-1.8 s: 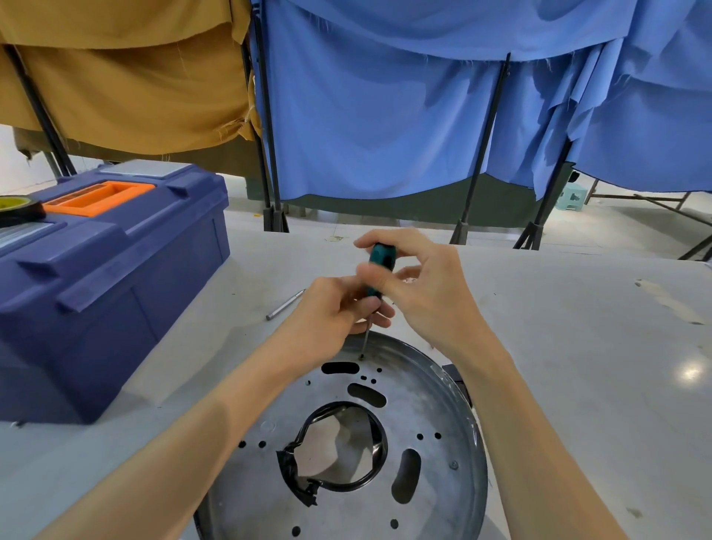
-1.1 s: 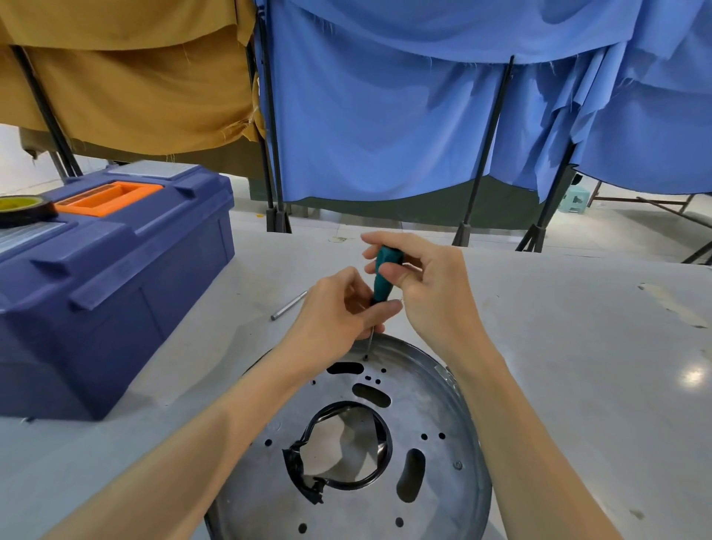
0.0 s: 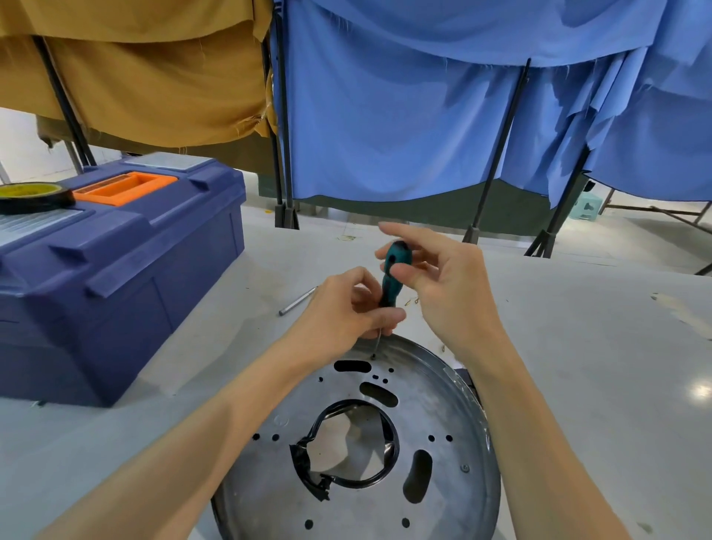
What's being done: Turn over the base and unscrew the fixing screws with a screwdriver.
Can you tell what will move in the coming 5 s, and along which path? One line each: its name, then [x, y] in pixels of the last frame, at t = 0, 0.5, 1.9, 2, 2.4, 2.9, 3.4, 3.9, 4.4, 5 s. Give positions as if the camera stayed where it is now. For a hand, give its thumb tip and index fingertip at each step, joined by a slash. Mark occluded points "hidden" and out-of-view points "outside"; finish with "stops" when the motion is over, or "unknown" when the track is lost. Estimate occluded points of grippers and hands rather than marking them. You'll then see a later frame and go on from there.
teal-handled screwdriver: [392, 285] [393, 284] [389, 283] [389, 286] [398, 282] [443, 247] [404, 326] [406, 326] [407, 325] [456, 303]
small metal screw: [373, 357] [373, 357] [373, 357] [373, 357] [373, 357] hidden hidden hidden hidden [419, 317]
left hand: [400, 308]/[388, 299] [385, 297]/[402, 295] [391, 305]/[389, 295] [404, 310]/[394, 290] [397, 301]/[405, 295] [372, 344]/[373, 339] [368, 338]/[365, 340] [361, 344]/[375, 336] [374, 324]/[378, 321] [407, 307]/[415, 305]
right hand: [395, 267]/[378, 230] [389, 265]/[377, 237] [385, 259]/[378, 231] [374, 265]/[376, 229] [386, 264]/[393, 221] [438, 230]/[443, 192] [408, 349]/[415, 344] [416, 346]/[415, 342] [402, 351]/[418, 343] [420, 328]/[421, 323]

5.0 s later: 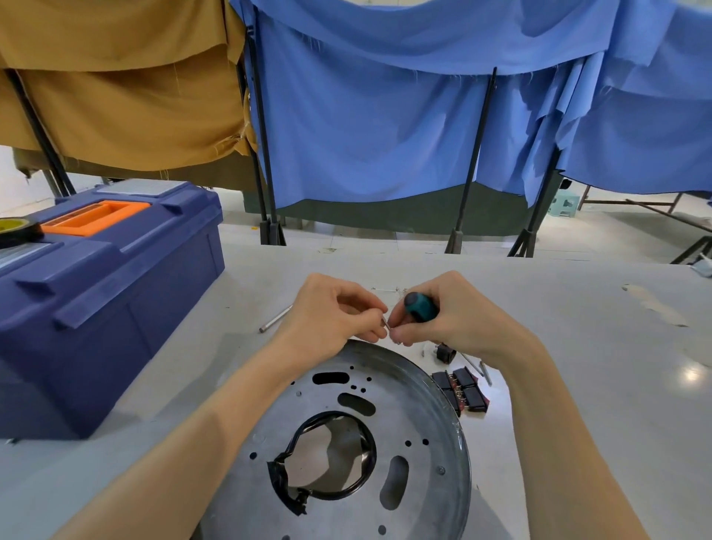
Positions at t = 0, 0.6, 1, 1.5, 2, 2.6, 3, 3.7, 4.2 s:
teal-handled screwdriver: [423, 308] [505, 346] [498, 321] [427, 334] [427, 324] [413, 325] [460, 274] [411, 309] [395, 311]
round metal base with holes: [333, 459] [331, 458] [330, 459] [358, 455] [349, 453] stops
left hand: [378, 315]/[385, 313] [342, 343]/[342, 345] [343, 343]/[341, 345] [341, 348]/[342, 322] [355, 340]/[362, 321] [358, 340]/[362, 328] [345, 335]/[346, 335] [347, 332]/[351, 340] [348, 335]/[354, 341]
right hand: [391, 336]/[391, 330] [508, 377]/[509, 369] [468, 336]/[490, 346] [413, 373]/[433, 359] [421, 353]/[426, 346] [401, 350]/[410, 345] [462, 222]/[442, 252] [412, 266]/[411, 304] [380, 270]/[393, 305]

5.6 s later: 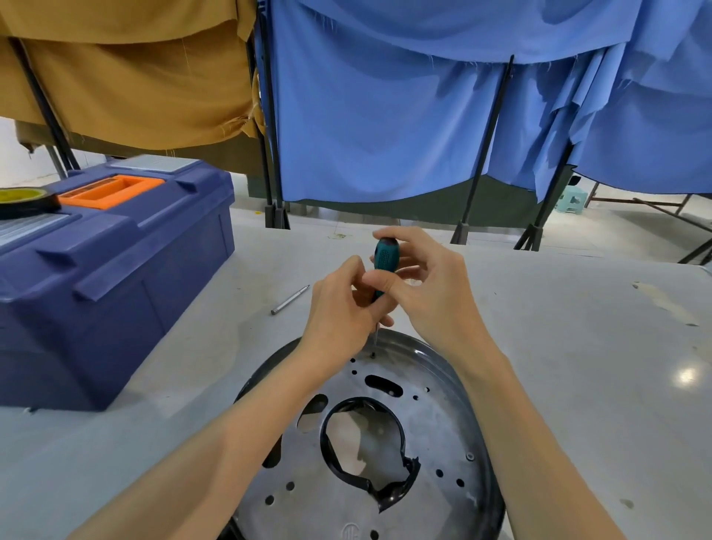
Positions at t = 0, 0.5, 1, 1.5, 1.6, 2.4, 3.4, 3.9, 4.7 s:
teal-handled screwdriver: [383, 278] [399, 278] [397, 280] [399, 278] [395, 283] [393, 284] [391, 280] stops
left hand: [395, 289]/[371, 292] [394, 291]/[401, 294] [408, 292]/[390, 297] [399, 292]/[401, 299] [407, 298]/[394, 298] [406, 298]/[401, 284] [400, 292]/[409, 284] [404, 297]/[397, 290] [401, 299]/[389, 286]
right hand: [369, 268]/[372, 234] [388, 259]/[389, 240] [395, 263]/[383, 239] [393, 264]/[387, 235] [404, 272]/[383, 238] [402, 270]/[381, 241] [395, 268]/[380, 229] [392, 271]/[373, 234] [371, 267]/[368, 240]

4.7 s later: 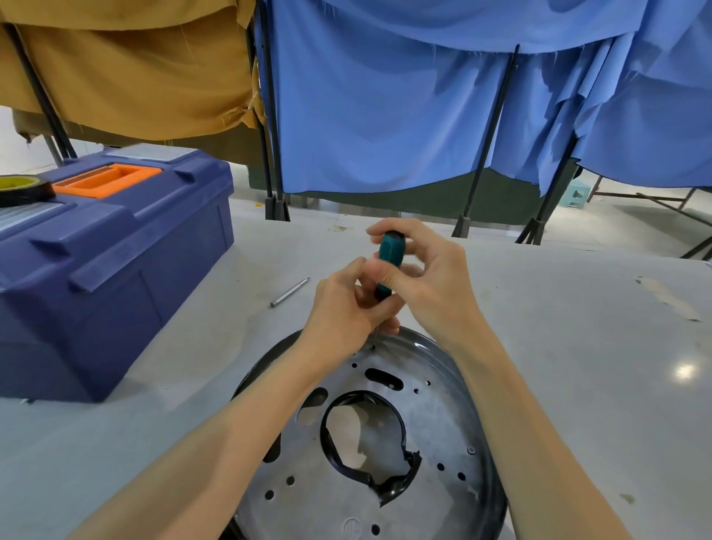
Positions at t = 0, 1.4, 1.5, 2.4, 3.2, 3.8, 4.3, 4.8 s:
left hand: [403, 292]/[391, 279] [383, 277]/[392, 282] [384, 284]/[394, 286] [402, 290]/[389, 281] [401, 289]/[392, 284] [391, 280]/[391, 285] [400, 289]/[387, 275] [387, 280]/[398, 286]
right hand: [372, 259]/[369, 231] [393, 254]/[389, 205] [397, 251]/[384, 218] [377, 252]/[380, 225] [379, 252]/[383, 218] [394, 255]/[385, 220] [373, 254]/[381, 220] [388, 249]/[393, 206]

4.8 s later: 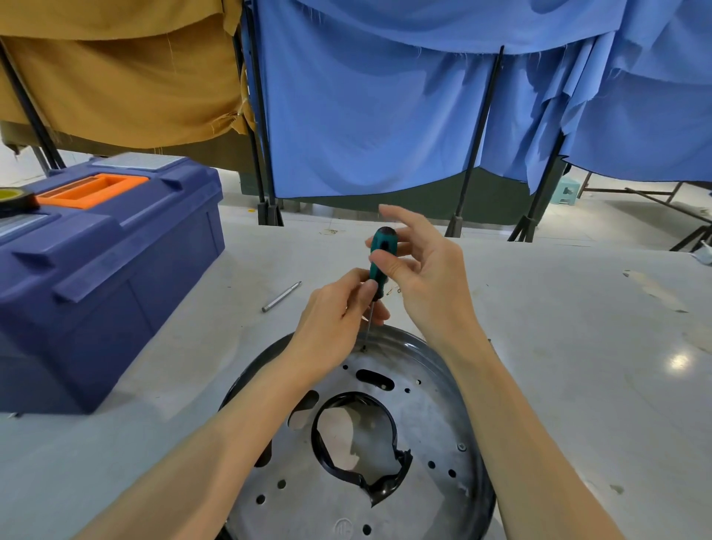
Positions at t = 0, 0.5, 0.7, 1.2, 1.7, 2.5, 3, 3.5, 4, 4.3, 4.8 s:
left hand: [374, 281]/[385, 287] [377, 288]/[375, 284] [379, 284]/[382, 288] [376, 286]/[378, 288] [389, 290]/[377, 275] [374, 287]/[383, 286] [386, 293]/[375, 288] [384, 289]/[383, 286] [376, 289]/[384, 291] [373, 286]/[383, 287] [391, 292]/[375, 284]
right hand: [373, 250]/[377, 207] [373, 255]/[367, 223] [368, 252]/[373, 209] [377, 252]/[368, 224] [359, 252]/[363, 217] [378, 249]/[379, 213] [371, 247]/[367, 223] [367, 249]/[376, 218] [382, 247]/[374, 221] [383, 247]/[378, 218] [364, 248]/[365, 221]

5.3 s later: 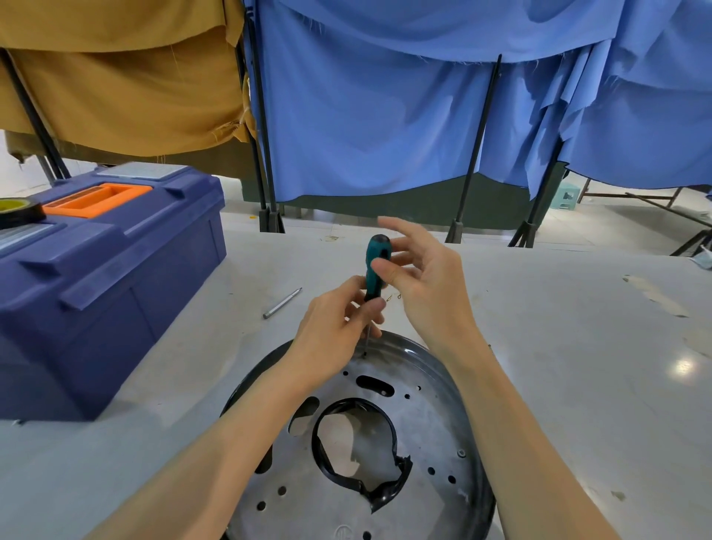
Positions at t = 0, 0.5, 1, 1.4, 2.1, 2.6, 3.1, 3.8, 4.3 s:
teal-handled screwdriver: [374, 279] [389, 272] [408, 303] [392, 334] [392, 333] [393, 333] [393, 333] [432, 294] [517, 333]
left hand: [383, 298]/[382, 294] [370, 323]/[364, 301] [359, 334]/[371, 330] [349, 333]/[357, 329] [350, 345]/[364, 327] [347, 340]/[372, 328] [357, 322]/[362, 319] [378, 299]/[380, 276] [372, 329]/[378, 321]
right hand: [375, 260]/[376, 220] [390, 246]/[385, 218] [383, 330]/[391, 320] [397, 357]/[383, 350] [400, 355]/[387, 349] [400, 352]/[388, 349] [400, 355]/[383, 350] [406, 309]/[414, 312] [509, 350]/[519, 346]

